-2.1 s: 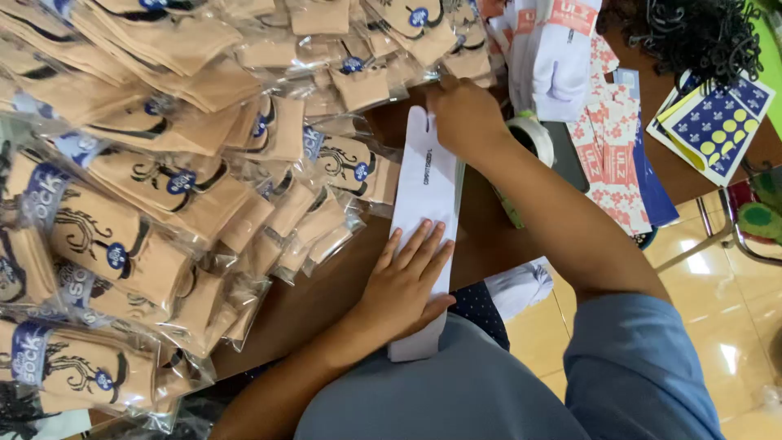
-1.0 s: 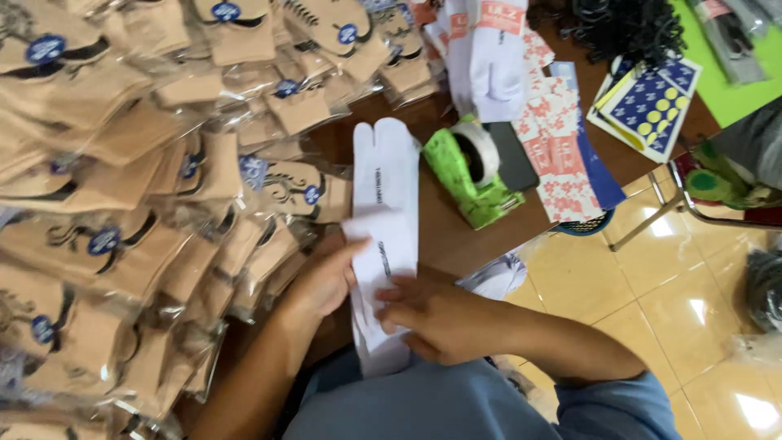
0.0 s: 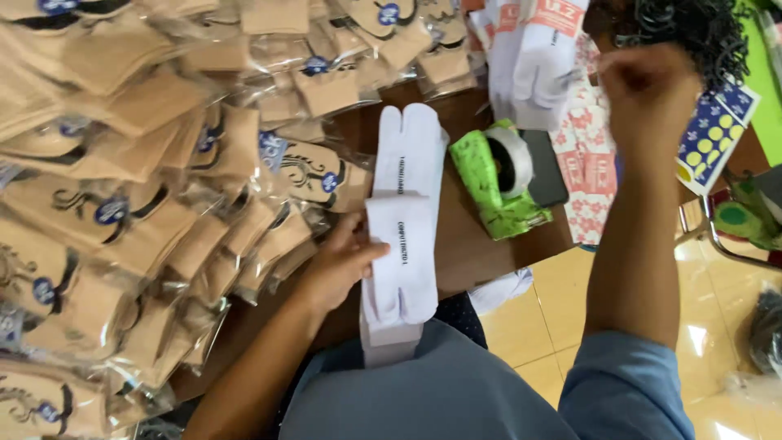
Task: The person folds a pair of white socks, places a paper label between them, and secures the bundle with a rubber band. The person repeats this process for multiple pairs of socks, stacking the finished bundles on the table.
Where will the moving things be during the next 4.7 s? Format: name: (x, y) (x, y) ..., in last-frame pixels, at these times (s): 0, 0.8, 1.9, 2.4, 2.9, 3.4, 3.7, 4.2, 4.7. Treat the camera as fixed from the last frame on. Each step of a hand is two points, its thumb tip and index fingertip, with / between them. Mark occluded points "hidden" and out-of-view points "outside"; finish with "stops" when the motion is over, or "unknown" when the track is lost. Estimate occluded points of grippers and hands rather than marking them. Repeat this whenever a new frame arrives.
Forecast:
pair of white split-toe socks: (401, 260) (396, 266) (397, 296) (399, 278) (396, 224) (388, 237) (396, 232) (399, 229) (434, 261)
black plastic hanger hook: (593, 67) (400, 202) (400, 202) (405, 200) (416, 301) (419, 313) (422, 306) (422, 307) (458, 343)
pink floral paper label: hidden hidden (437, 157) (406, 235) (404, 251) (401, 268) (417, 258) (422, 255) (439, 261)
left hand: (386, 249)/(381, 219) (383, 279)/(382, 235) (328, 284)/(307, 243) (375, 244)/(368, 202) (390, 279)/(400, 276) (384, 279)/(380, 280) (392, 267)/(400, 251) (394, 267)/(401, 255) (394, 282)/(408, 264)
right hand: (607, 71)/(602, 64) (554, 121)/(550, 103) (494, 196)/(500, 184) (421, 244)/(425, 208) (439, 258)/(420, 250) (405, 291)/(404, 284) (467, 242)/(484, 227) (506, 251)/(510, 248) (438, 246)/(423, 224)

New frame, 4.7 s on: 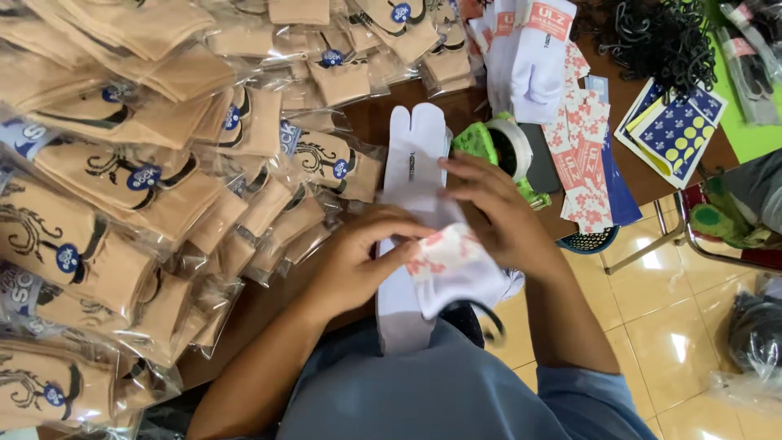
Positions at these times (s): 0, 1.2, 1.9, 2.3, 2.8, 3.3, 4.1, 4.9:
pair of white split-toe socks: (442, 244) (546, 45) stops
pair of white split-toe socks: (414, 153) (415, 251) (419, 235) (418, 227) (417, 230) (419, 236) (422, 242) (413, 255)
black plastic hanger hook: hidden hidden hidden hidden hidden hidden (410, 135) (418, 190)
pink floral paper label: (442, 252) (552, 7) (552, 7) (552, 7) (552, 7) (552, 7) (552, 7) hidden
tangle of black plastic hooks: (660, 43) (660, 43) (647, 14) (652, 26) (649, 37) (664, 38) (644, 72) (644, 72)
left hand: (417, 248)/(430, 232) (418, 235)/(418, 228) (408, 230)/(414, 211) (408, 222)/(416, 202) (409, 225)/(416, 206) (408, 229)/(417, 209) (415, 257)/(411, 216) (410, 261)/(419, 221)
right hand: (452, 222)/(441, 198) (435, 323)/(407, 302) (660, 50)/(658, 39) (615, 78)/(633, 62) (625, 97)/(643, 108) (694, 72)/(680, 76) (417, 121)/(418, 105) (442, 177)/(425, 184)

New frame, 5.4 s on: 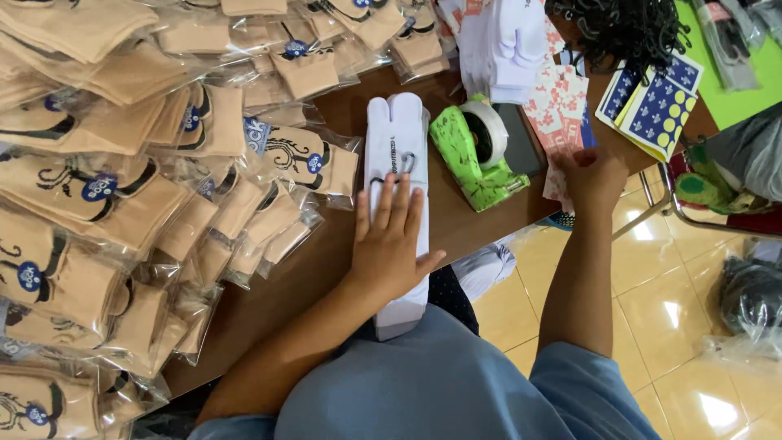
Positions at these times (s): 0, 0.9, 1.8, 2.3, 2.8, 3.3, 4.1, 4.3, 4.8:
pair of white split-toe socks: (401, 238) (399, 244) (392, 211) (395, 214) (395, 211) (427, 237) (510, 27) stops
pair of white split-toe socks: (396, 134) (396, 134) (396, 134) (396, 134) (396, 134) (396, 134) (395, 201) (394, 200) (402, 245)
black plastic hanger hook: (402, 169) (403, 176) (422, 276) (422, 276) (423, 275) (465, 295) hidden hidden hidden
pink floral paper label: (566, 153) (403, 219) (406, 241) (414, 240) (415, 240) (429, 241) outside stops
left hand: (442, 255)/(419, 193) (376, 214)/(368, 173) (361, 262)/(379, 247) (394, 247)/(401, 227) (395, 245)/(401, 221) (410, 245)/(409, 221) (433, 278)/(427, 223) (420, 264)/(427, 225) (406, 226)/(401, 214)
right hand: (554, 157)/(578, 157) (418, 217)/(422, 182) (409, 256)/(403, 240) (517, 163)/(525, 158) (490, 220)/(485, 214) (439, 235)/(431, 176) (404, 113)/(402, 104) (410, 105)/(415, 88) (515, 198)/(455, 218)

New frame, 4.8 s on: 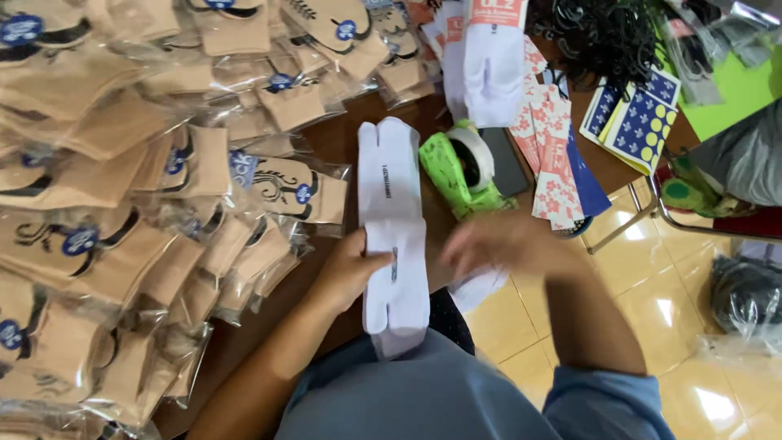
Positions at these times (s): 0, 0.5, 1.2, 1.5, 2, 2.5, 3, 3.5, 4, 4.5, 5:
black plastic hanger hook: hidden hidden hidden hidden hidden (398, 176) (339, 213) (390, 208) stops
pink floral paper label: hidden hidden hidden hidden hidden hidden hidden hidden (550, 156) (474, 161) (397, 246)
tangle of black plastic hooks: (601, 39) (594, 24) (617, 41) (627, 49) (622, 45) (605, 95) stops
left hand: (399, 256)/(393, 243) (393, 255)/(393, 231) (392, 255)/(392, 232) (391, 258)/(392, 235) (391, 259)/(392, 234) (393, 285)/(369, 229) (388, 289)/(392, 246) (380, 292)/(383, 249) (439, 288)/(417, 228) (333, 258)/(306, 212) (366, 240)/(361, 216)
right hand: (505, 234)/(447, 250) (584, 84)/(571, 78) (611, 97)/(616, 104) (646, 97)/(638, 93) (653, 64)/(648, 66) (413, 172)/(422, 145) (344, 220)/(320, 199) (446, 162)/(437, 141) (546, 167)/(562, 164) (502, 205)/(498, 185) (414, 251)/(406, 210)

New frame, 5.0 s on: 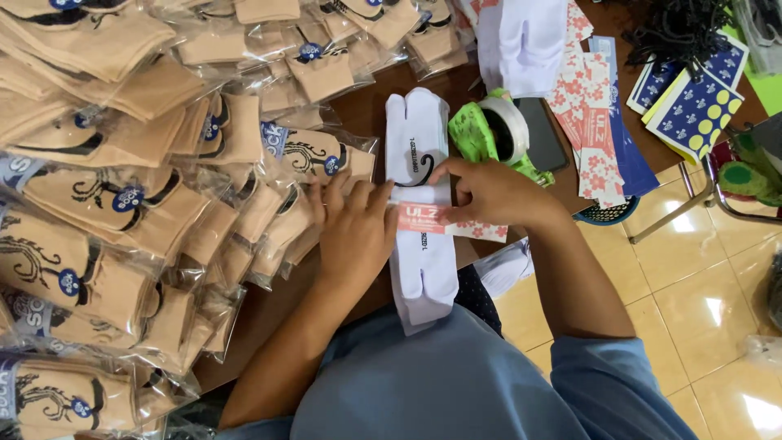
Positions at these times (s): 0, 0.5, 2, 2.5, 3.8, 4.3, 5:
pair of white split-toe socks: (423, 242) (427, 233) (413, 213) (415, 213) (535, 17) stops
pair of white split-toe socks: (417, 132) (417, 132) (417, 132) (417, 132) (414, 209) (416, 256) (420, 239)
black plastic hanger hook: (420, 178) hidden (436, 280) (434, 279) hidden hidden hidden
pink floral paper label: (425, 219) (431, 231) (433, 244) (435, 245) outside stops
tangle of black plastic hooks: (672, 33) (672, 33) (672, 33) (672, 33) (672, 33) (672, 33) outside
left hand: (394, 210)/(389, 185) (405, 236)/(392, 211) (412, 244)/(420, 237) (415, 245)/(420, 237) (452, 289)/(451, 241) (420, 230)/(415, 217) (414, 225)/(412, 201)
right hand: (442, 222)/(435, 181) (447, 236)/(448, 208) (548, 176)/(546, 177) (456, 244)/(434, 227) (422, 113)/(408, 91) (431, 310)/(418, 296) (632, 65)/(633, 56)

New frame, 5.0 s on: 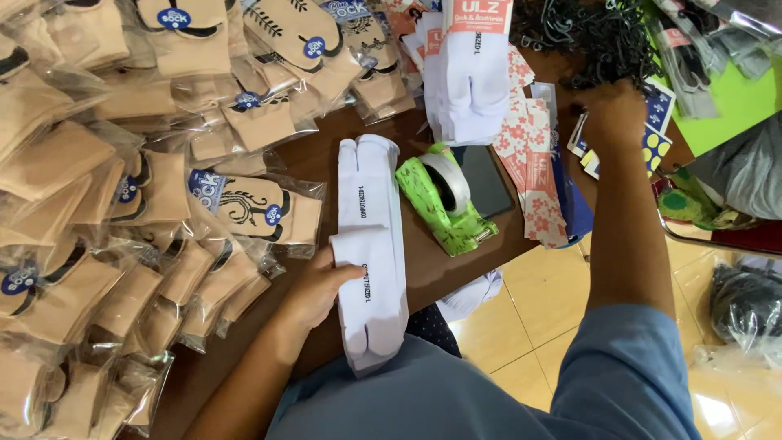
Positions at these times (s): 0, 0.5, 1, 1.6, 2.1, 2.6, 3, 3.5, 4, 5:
pair of white split-toe socks: (369, 291) (370, 290) (368, 294) (368, 293) (370, 290) (367, 291) (368, 296) (364, 297) (359, 297) (349, 310)
black plastic hanger hook: hidden hidden hidden hidden hidden hidden (320, 269) (346, 242) stops
pink floral paper label: hidden hidden hidden hidden hidden hidden hidden hidden (536, 186) (539, 160)
tangle of black plastic hooks: (607, 46) (606, 64) (603, 56) (580, 65) (584, 63) (574, 64) (566, 109) stops
left hand: (364, 274)/(363, 247) (365, 271)/(366, 249) (364, 273)/(364, 252) (355, 291)/(332, 250) (356, 284)/(368, 263) (352, 282)/(366, 261) (370, 299)/(376, 267) (363, 299)/(362, 254) (407, 309)/(388, 250) (278, 299)/(259, 254)
right hand: (572, 111)/(573, 103) (646, 76)/(647, 66) (604, 100)/(613, 79) (631, 63)/(627, 50) (646, 55)/(651, 41) (613, 85)/(601, 69) (338, 239)/(334, 229) (371, 212)/(366, 224) (523, 197)/(555, 190) (545, 195)/(537, 179)

